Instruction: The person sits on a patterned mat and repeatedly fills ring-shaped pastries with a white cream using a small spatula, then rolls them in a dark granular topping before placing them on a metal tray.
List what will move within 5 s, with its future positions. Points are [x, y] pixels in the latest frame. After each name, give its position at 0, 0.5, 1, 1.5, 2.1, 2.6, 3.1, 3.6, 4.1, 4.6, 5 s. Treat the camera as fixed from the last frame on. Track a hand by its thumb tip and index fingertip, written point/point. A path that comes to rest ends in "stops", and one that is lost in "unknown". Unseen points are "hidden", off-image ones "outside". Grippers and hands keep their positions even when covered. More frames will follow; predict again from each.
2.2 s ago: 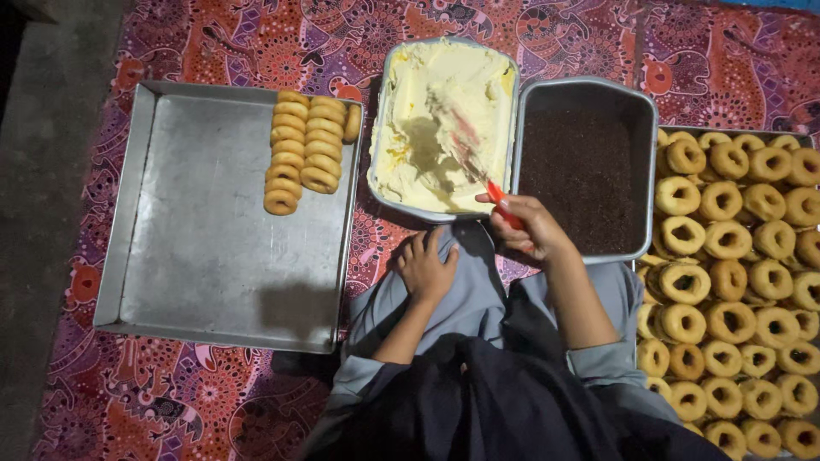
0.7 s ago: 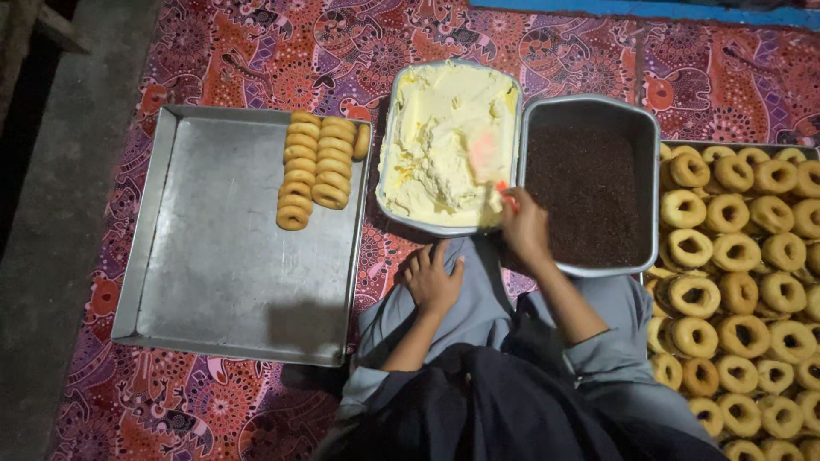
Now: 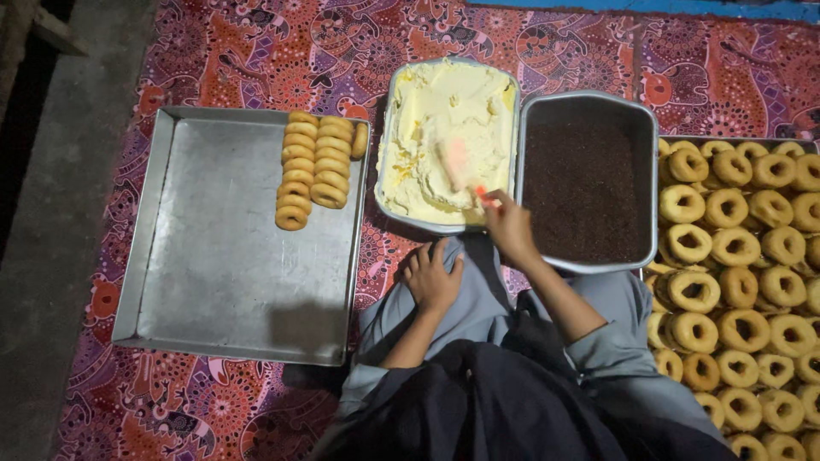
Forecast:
orange-handled spatula: [469, 181] [433, 170] [394, 159] stops
ring-shaped donut: [291, 218] [291, 218] [285, 209] [375, 251] [456, 167] [421, 212] [493, 194] [618, 200] [617, 187] outside outside
ring-shaped donut: [293, 202] [293, 202] [287, 198] [356, 250] [415, 235] [415, 226] [452, 217] [582, 162] [572, 207] [814, 330] hidden
left hand: [460, 257]/[444, 240] [457, 255]/[439, 239] [312, 209]/[280, 200] [356, 253]/[352, 247] [392, 226]/[415, 223] [393, 214]/[418, 202] [427, 215]/[445, 203] [567, 176]/[560, 172] [553, 199]/[567, 194] [439, 250]/[436, 240] [345, 329]/[330, 338]
right hand: [489, 207]/[488, 198] [399, 143]/[394, 120] [464, 192]/[472, 170] [421, 248]/[418, 231] [447, 200]/[442, 186] [441, 210]/[442, 195] [487, 227]/[486, 212] [611, 217]/[613, 207] [603, 202]/[619, 184] outside outside

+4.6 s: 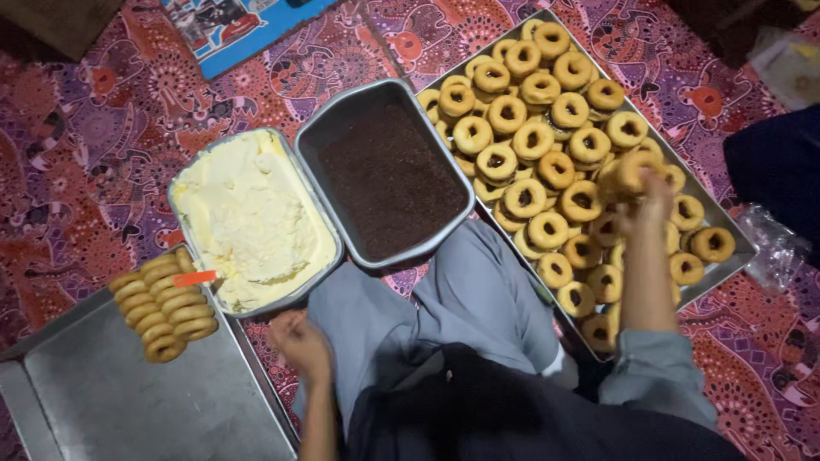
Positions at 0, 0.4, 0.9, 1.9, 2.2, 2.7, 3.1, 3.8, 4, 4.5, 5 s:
square metal tray: [141, 403] [149, 418] outside stops
ring-shaped donut: [639, 170] [663, 172] [623, 175] stops
ring-shaped donut: [196, 329] [196, 329] [196, 329] [304, 335] [281, 287] [272, 235] [266, 240] [388, 197] [405, 190] [384, 192] [564, 261]
ring-shaped donut: [191, 315] [191, 315] [191, 315] [288, 357] [279, 326] [311, 305] [289, 304] [371, 223] [372, 179] [398, 208] [555, 275]
left hand: [303, 320]/[291, 315] [283, 435]/[273, 453] [280, 442]/[245, 447] [252, 366]/[266, 345] [265, 332]/[274, 334] [276, 325]/[296, 301] [253, 334]/[266, 303] [354, 229]/[361, 227] [371, 187]/[362, 180] [374, 198]/[385, 185] [323, 301]/[313, 291]
right hand: [642, 169]/[640, 164] [662, 149]/[661, 156] [650, 171]/[676, 163] [287, 381]/[277, 361] [270, 304]/[261, 291] [267, 271]/[254, 264] [262, 278]/[249, 269] [388, 209]/[383, 201] [417, 190]/[413, 181] [400, 191]/[406, 172] [568, 259]/[574, 255]

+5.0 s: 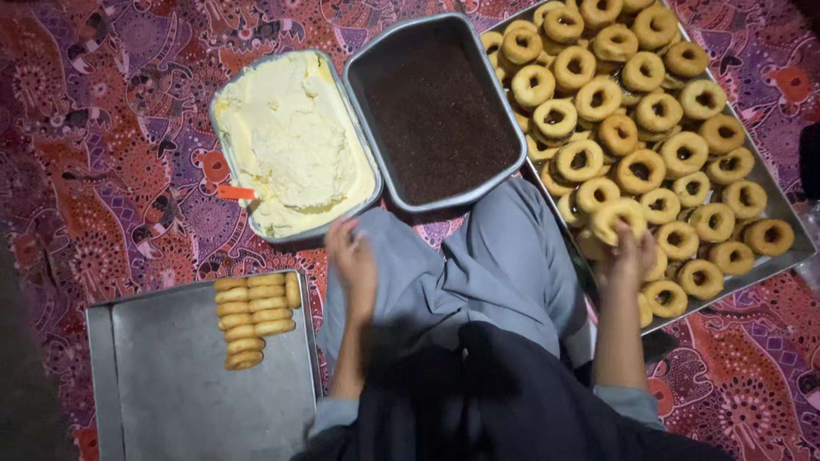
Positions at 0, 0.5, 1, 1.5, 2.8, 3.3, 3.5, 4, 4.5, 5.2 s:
ring-shaped donut: [619, 220] [607, 232] [610, 239] stops
ring-shaped donut: [293, 289] [293, 289] [274, 316] [299, 319] [313, 264] [289, 182] [279, 251] [297, 182] [361, 204] [434, 150]
ring-shaped donut: [274, 328] [274, 328] [266, 326] [279, 313] [305, 259] [301, 247] [310, 257] [312, 248] [362, 221] [426, 171]
left hand: [362, 236]/[353, 224] [292, 304]/[260, 317] [277, 313]/[264, 322] [297, 319]/[282, 319] [280, 272]/[297, 243] [270, 260]/[286, 238] [284, 258]/[297, 237] [286, 258]/[294, 236] [343, 227]/[355, 205] [414, 167]/[426, 155]
right hand: [617, 222]/[624, 219] [611, 228]/[643, 231] [447, 222]/[455, 201] [364, 274]/[362, 263] [292, 260]/[289, 252] [297, 212]/[283, 202] [298, 242]/[282, 231] [304, 219]/[290, 206] [383, 210]/[377, 193] [451, 171]/[443, 153]

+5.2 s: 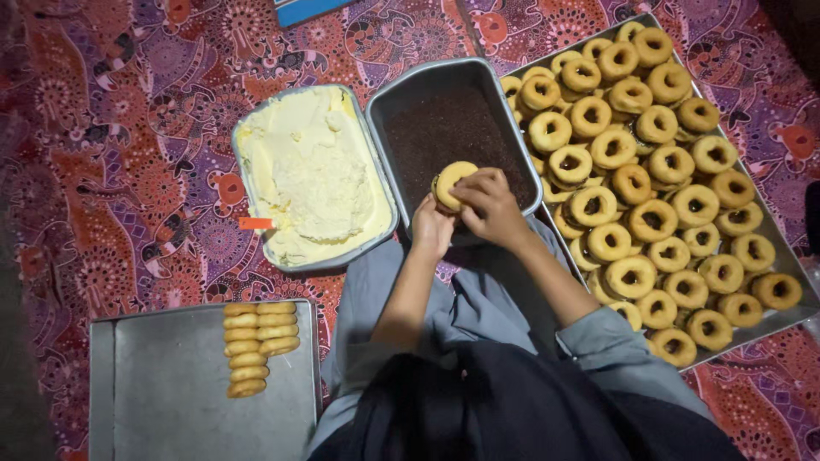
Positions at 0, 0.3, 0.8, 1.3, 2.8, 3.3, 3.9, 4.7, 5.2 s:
ring-shaped donut: [456, 184] [501, 178] [678, 251] [669, 257] stops
ring-shaped donut: [445, 199] [489, 190] hidden hidden hidden hidden hidden hidden hidden
ring-shaped donut: [279, 346] [279, 346] [279, 346] [271, 334] [316, 206] [314, 266] [483, 174] [556, 175] [720, 239]
ring-shaped donut: [278, 332] [278, 332] [278, 332] [274, 327] [326, 266] [316, 260] [450, 192] [539, 181] hidden
left hand: [433, 194]/[445, 183] [467, 184]/[466, 176] [317, 333]/[292, 337] [285, 320]/[265, 337] [292, 273]/[313, 250] [302, 271]/[315, 247] [447, 203]/[442, 200] [461, 195]/[451, 177] [304, 328]/[287, 323]
right hand: [472, 205]/[465, 187] [514, 178]/[516, 168] [694, 244]/[691, 244] [540, 234]/[557, 222] [319, 245]/[308, 232] [339, 266]/[320, 259] [488, 181]/[488, 175] [555, 203]/[566, 177] [729, 233]/[736, 238]

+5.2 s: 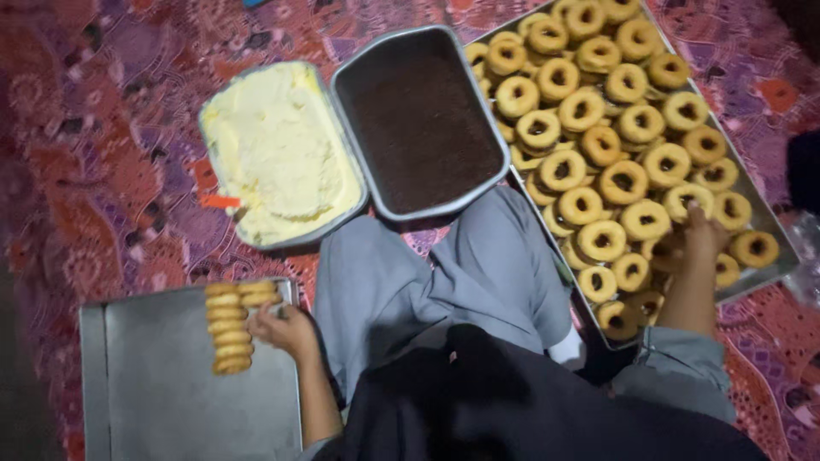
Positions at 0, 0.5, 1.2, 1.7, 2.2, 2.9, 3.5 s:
ring-shaped donut: [689, 202] [677, 208] [656, 218] stops
ring-shaped donut: [232, 365] [229, 366] [311, 268] [260, 219] [253, 251] [279, 190] [436, 157]
ring-shaped donut: [233, 351] [230, 354] [306, 293] [292, 254] [300, 250] [300, 243] [408, 179]
left hand: [285, 309]/[267, 304] [235, 341]/[206, 360] [294, 298]/[292, 289] [260, 264]/[282, 240] [272, 255]/[287, 230] [279, 260]/[291, 237] [403, 185]/[400, 181]
right hand: [697, 195]/[705, 201] [638, 182]/[684, 168] [329, 278]/[324, 261] [286, 231]/[277, 225] [293, 246]/[279, 239] [305, 209]/[292, 199] [456, 155]/[454, 150]

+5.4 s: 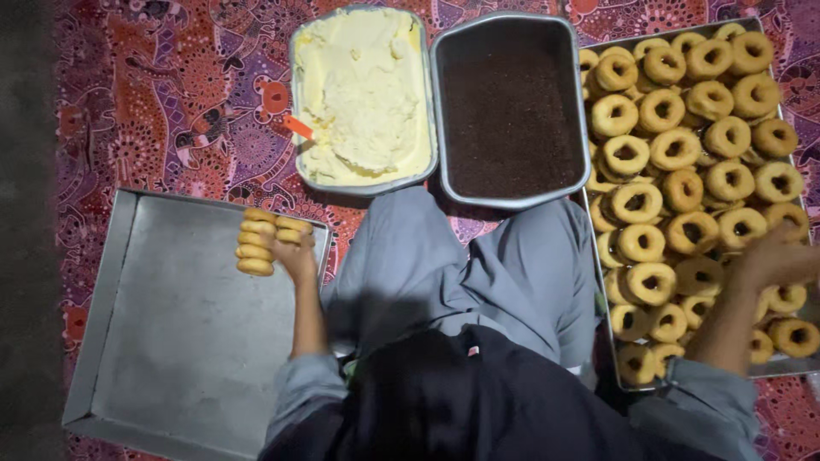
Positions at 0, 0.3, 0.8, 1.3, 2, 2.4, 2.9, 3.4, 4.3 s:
ring-shaped donut: [290, 237] [310, 223] [369, 215] [352, 175] [368, 184] [543, 146] [528, 126] [650, 207] [654, 245]
ring-shaped donut: [293, 225] [305, 232] [362, 232] [360, 205] [366, 190] [495, 147] [505, 148] [638, 210] hidden
left hand: [305, 229]/[262, 231] [306, 220]/[287, 225] [345, 214]/[352, 210] [335, 199]/[356, 184] [350, 193]/[371, 175] [491, 159]/[487, 153] [489, 139]/[509, 132] [503, 155]/[483, 122] [265, 246]/[251, 259]

